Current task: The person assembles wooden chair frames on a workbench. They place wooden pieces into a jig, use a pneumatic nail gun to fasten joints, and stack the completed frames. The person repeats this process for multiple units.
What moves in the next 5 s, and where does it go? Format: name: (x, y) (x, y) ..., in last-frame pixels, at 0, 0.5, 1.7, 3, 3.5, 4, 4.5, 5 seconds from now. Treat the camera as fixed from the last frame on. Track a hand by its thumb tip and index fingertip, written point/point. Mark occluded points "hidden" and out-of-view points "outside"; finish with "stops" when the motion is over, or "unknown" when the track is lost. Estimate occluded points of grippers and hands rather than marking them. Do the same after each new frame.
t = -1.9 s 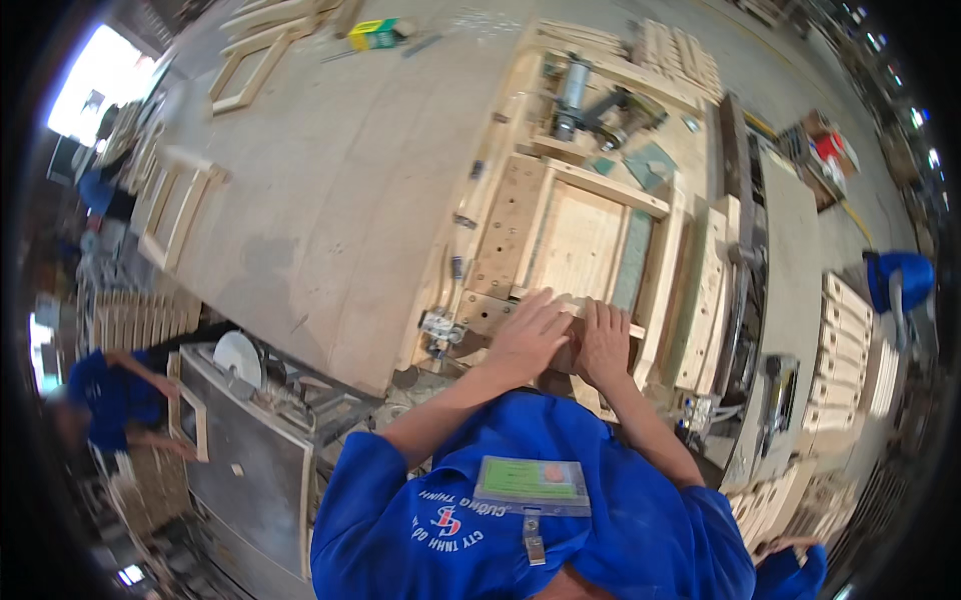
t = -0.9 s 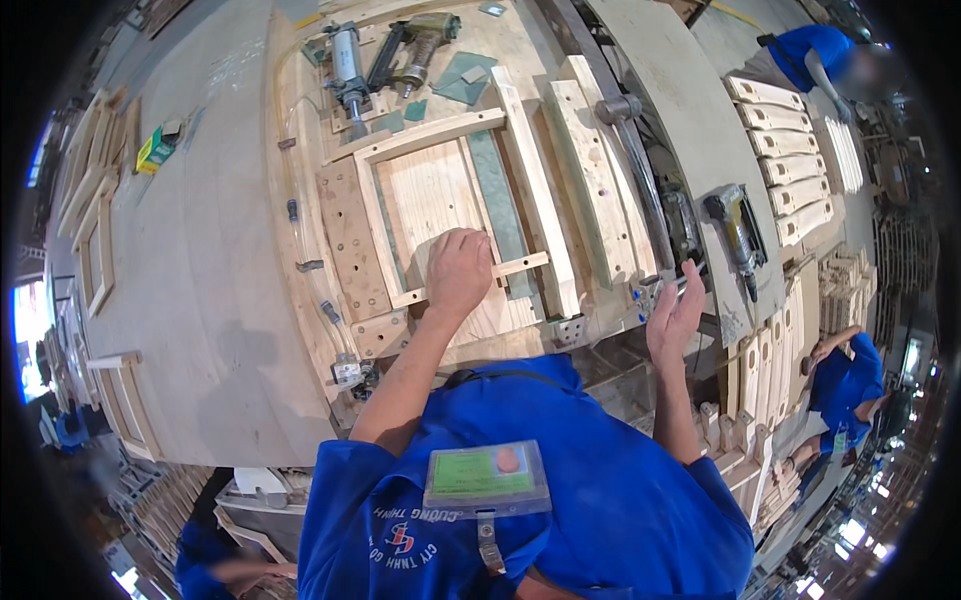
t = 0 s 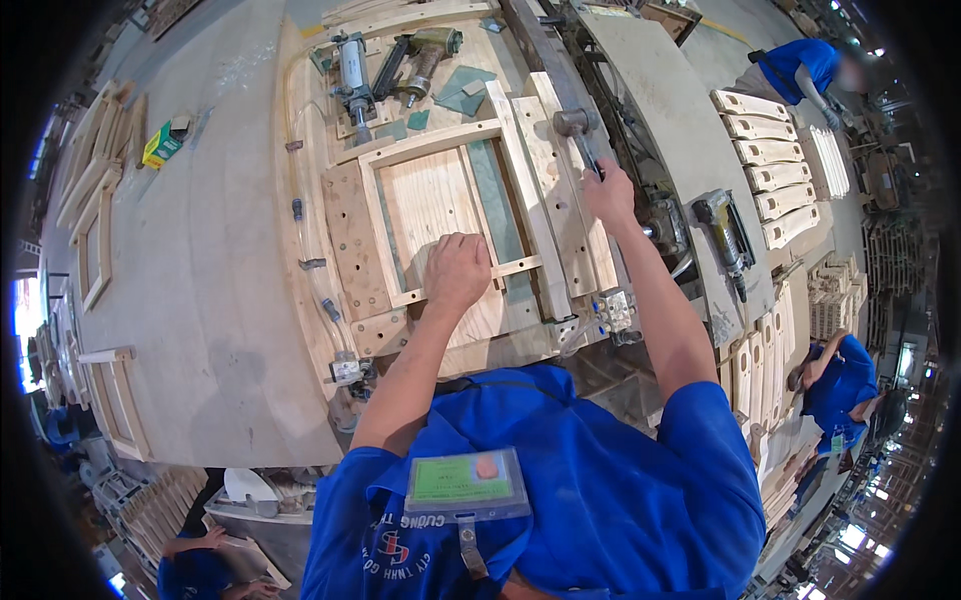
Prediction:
wooden chair frame: (455, 210) (460, 218) (439, 223) stops
metal hammer: (586, 150) (611, 299) (503, 57) (555, 144) stops
pneumatic nail gun: (725, 232) (725, 232) (725, 232) (708, 221) (690, 247) (570, 285) (566, 287) (573, 317)
left hand: (479, 245)/(476, 245) (483, 249)/(483, 252) (477, 254)/(467, 256) (502, 266)/(487, 274) (541, 311)/(538, 308) (562, 303)/(550, 319) (560, 308)/(554, 316) (554, 323)/(555, 326)
right hand: (580, 169)/(590, 164) (625, 317)/(608, 310) (521, 91)/(515, 127) (704, 242)/(721, 212) (682, 252)/(683, 250) (563, 296)/(569, 286) (557, 299)/(558, 293) (548, 322)/(554, 305)

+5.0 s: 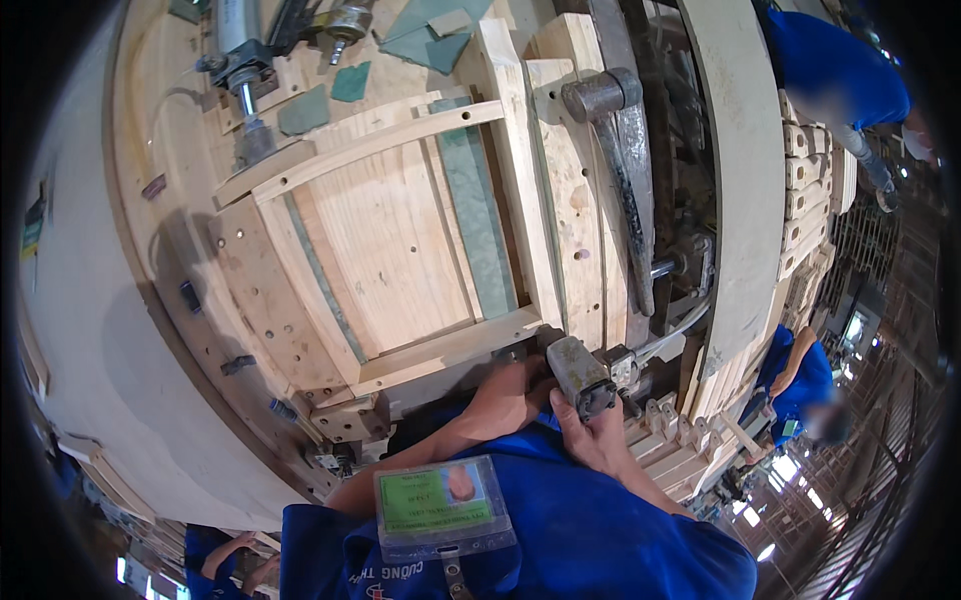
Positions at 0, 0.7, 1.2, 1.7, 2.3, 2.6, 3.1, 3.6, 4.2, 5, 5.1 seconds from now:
pneumatic nail gun: (580, 382) (586, 368) (597, 172) (581, 136) (573, 132) (619, 168) (537, 177) (392, 149) hidden (580, 171) (571, 161)
left hand: (555, 382)/(552, 372) (561, 380)/(561, 365) (559, 216)/(544, 221) (549, 181)/(537, 189) (544, 179)/(530, 176) (574, 244)/(550, 192) (496, 257)/(472, 182) (378, 208)/(342, 193) (196, 308)/(228, 285) (40, 262)/(39, 257) (43, 271)/(41, 261)
right hand: (554, 401)/(561, 370) (556, 390)/(572, 347) (571, 181)/(579, 169) (539, 130)/(557, 123) (533, 124)/(554, 114) (631, 147)/(622, 152) (583, 134)/(538, 130) (397, 70)/(388, 78) unknown

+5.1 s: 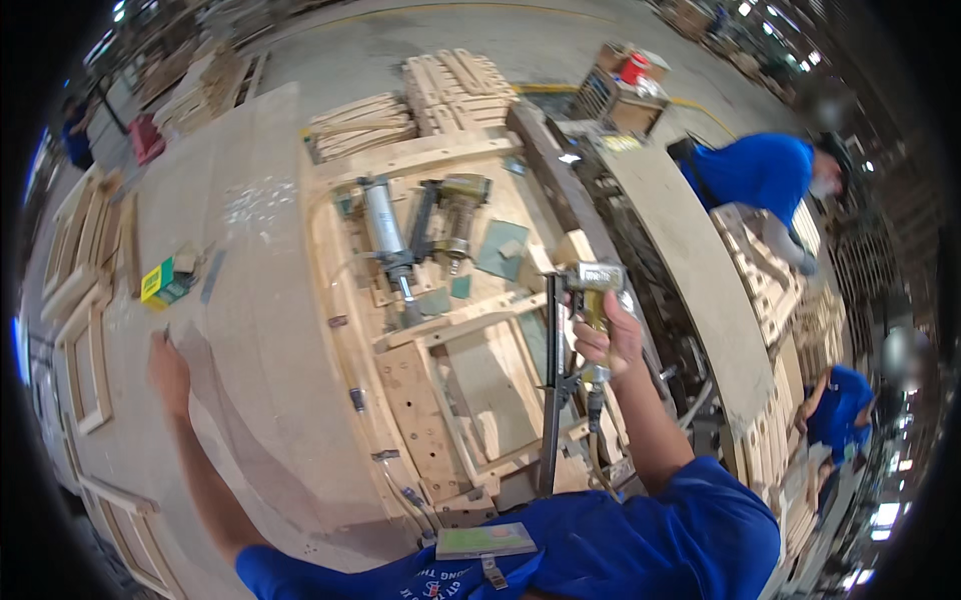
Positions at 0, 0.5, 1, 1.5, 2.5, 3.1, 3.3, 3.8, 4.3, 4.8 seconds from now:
pneumatic nail gun: (586, 315) (619, 347) (638, 360) (641, 361) (611, 396) (628, 343) (607, 315) (583, 303) (584, 301) (459, 321)
strip of nails: (165, 331) (533, 380) (669, 377) hidden hidden hidden hidden hidden hidden hidden
left hand: (164, 336)/(160, 327) (491, 386)/(475, 375) (634, 374)/(618, 370) (664, 415)/(642, 361) (624, 367)/(605, 326) (593, 361)/(588, 355) (598, 348)/(589, 343) (581, 340)/(574, 344) (579, 343)/(573, 342) (485, 328)/(489, 324)
right hand: (613, 288)/(573, 283) (646, 316)/(618, 311) (668, 334)/(644, 326) (664, 337)/(645, 331) (612, 360)/(598, 369) (634, 334)/(627, 323) (600, 311)/(606, 297) (566, 299)/(577, 291) (567, 298)/(580, 283) (458, 354)/(436, 314)

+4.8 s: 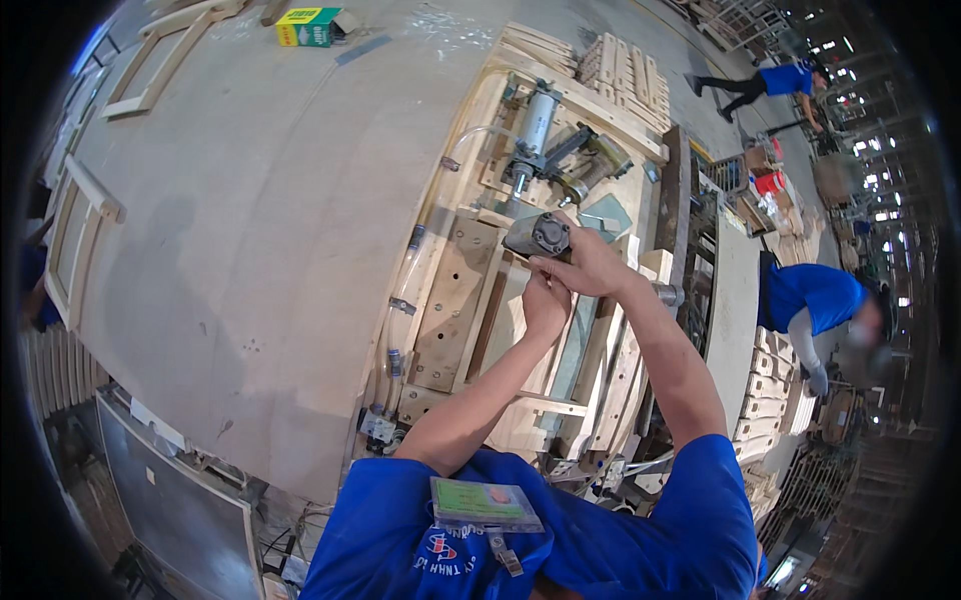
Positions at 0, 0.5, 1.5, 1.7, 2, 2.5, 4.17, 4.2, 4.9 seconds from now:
pneumatic nail gun: (547, 243) (536, 240) (603, 437) (602, 437) (601, 437) (547, 403) (711, 459) (711, 457) (707, 451)
left hand: (557, 267)/(558, 268) (552, 267)/(558, 272) (582, 454)/(563, 456) (580, 455)/(564, 453) (579, 456)/(562, 454) (551, 420)/(552, 424) (474, 420)/(473, 391) (487, 413)/(486, 386) (503, 395)/(503, 378)
right hand: (537, 264)/(542, 221) (532, 260)/(531, 220) (596, 435)/(605, 431) (594, 434)/(602, 432) (592, 434)/(601, 433) (537, 427)/(539, 395) (707, 445)/(730, 427) (706, 445)/(729, 428) (605, 482)/(604, 473)

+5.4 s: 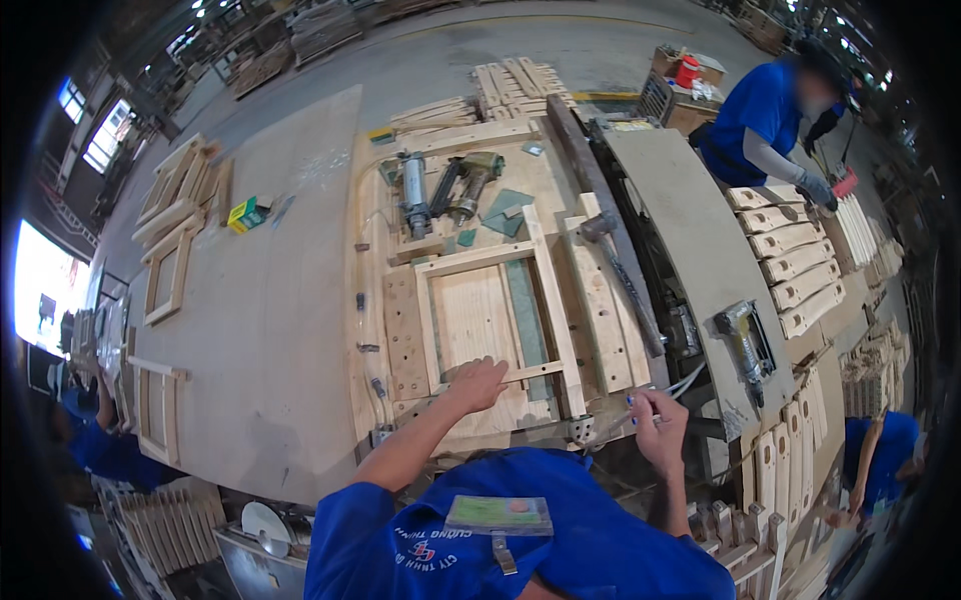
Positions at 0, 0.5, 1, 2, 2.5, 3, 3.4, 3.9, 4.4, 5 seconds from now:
wooden chair frame: (493, 315) (472, 262) (264, 368) (174, 402) stops
wooden chair frame: (742, 596) (742, 596) (742, 596) (742, 596) (742, 596) (729, 593) (808, 533) (627, 356) (490, 313) (485, 317)
left hand: (505, 387)/(498, 372) (451, 313)/(436, 287) (232, 432)/(247, 435) (288, 405)/(272, 391) (295, 337)/(283, 319) (403, 277)/(401, 267) (454, 298)/(459, 286) (589, 448)/(598, 422) (501, 385)/(494, 373) (494, 392)/(488, 378)
right hand: (638, 398)/(635, 395) (670, 352)/(661, 348) (578, 367)/(575, 362) (503, 442)/(505, 427) (750, 544)/(764, 536) (768, 566)/(775, 555) (840, 545)/(861, 522) (731, 263)/(749, 242) (538, 258)/(558, 239) (503, 375)/(506, 354)

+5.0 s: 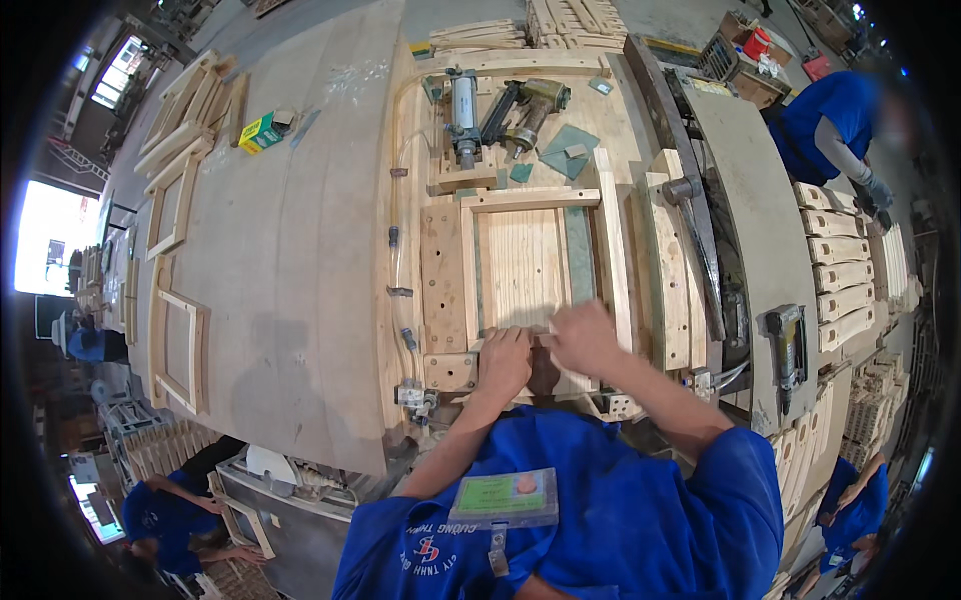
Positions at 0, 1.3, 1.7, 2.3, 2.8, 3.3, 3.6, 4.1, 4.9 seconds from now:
metal hammer: (694, 228) (694, 228) (662, 217) (700, 387) (700, 168) (610, 204) (634, 196) (663, 226) (663, 232)
left hand: (536, 350)/(532, 333) (556, 306)/(547, 303) (556, 306)/(547, 303) (561, 307)/(552, 302) (563, 308)/(554, 303) (563, 310)/(551, 305) (558, 309)/(548, 306) (553, 309)/(542, 309) (573, 324)/(570, 320)
right hand: (550, 335)/(556, 312) (694, 312)/(717, 287) (659, 244)/(671, 238) (663, 403)/(658, 396) (660, 215)/(651, 223) (615, 218)/(617, 240) (634, 222)/(642, 235) (672, 260)/(687, 247) (784, 345)/(792, 345)

